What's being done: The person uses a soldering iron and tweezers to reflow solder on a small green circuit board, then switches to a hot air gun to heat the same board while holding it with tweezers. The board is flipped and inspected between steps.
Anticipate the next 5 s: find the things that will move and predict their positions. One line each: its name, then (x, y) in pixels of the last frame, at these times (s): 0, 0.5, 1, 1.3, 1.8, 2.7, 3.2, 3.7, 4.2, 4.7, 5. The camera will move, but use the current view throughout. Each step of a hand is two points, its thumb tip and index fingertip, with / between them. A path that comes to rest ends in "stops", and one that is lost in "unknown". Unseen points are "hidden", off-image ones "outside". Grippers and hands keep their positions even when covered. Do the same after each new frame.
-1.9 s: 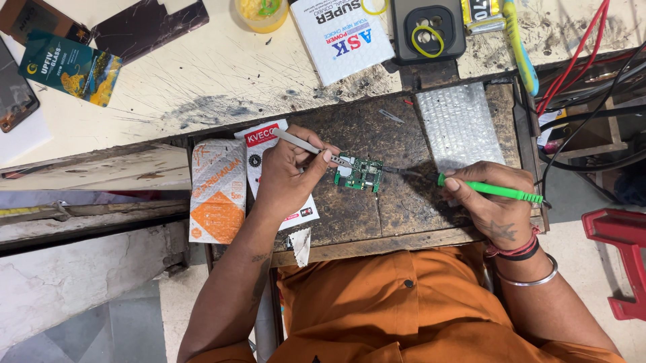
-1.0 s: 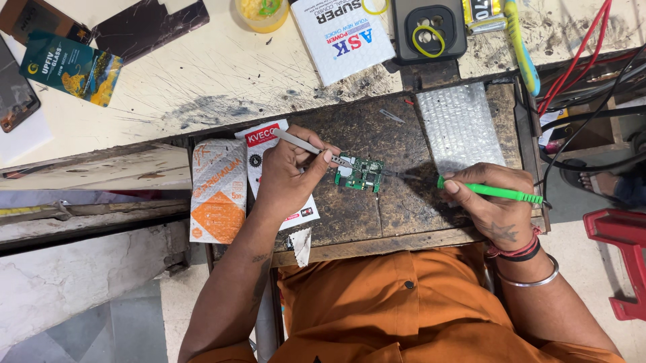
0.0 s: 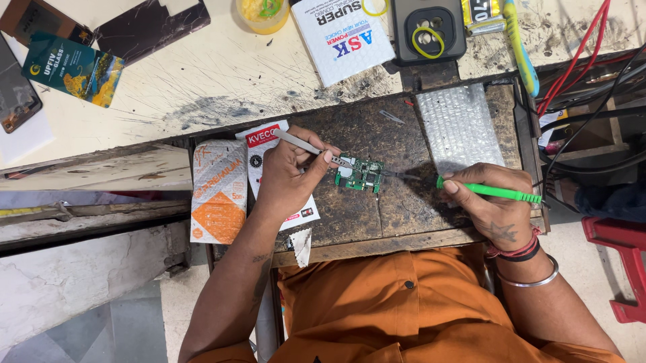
green-handled soldering iron: (463, 188) (464, 186) (465, 184) (464, 186) (465, 185) (464, 188) (440, 171) (458, 177) (475, 187) stops
right hand: (448, 181)/(450, 179) (446, 181)/(449, 178) (448, 180)/(450, 175) (448, 181)/(449, 178) (449, 180)/(450, 175) (448, 182)/(456, 174) (432, 178)/(430, 169) (443, 180)/(447, 162) (475, 176)/(470, 183) (473, 171)/(467, 179) (473, 170)/(467, 180)

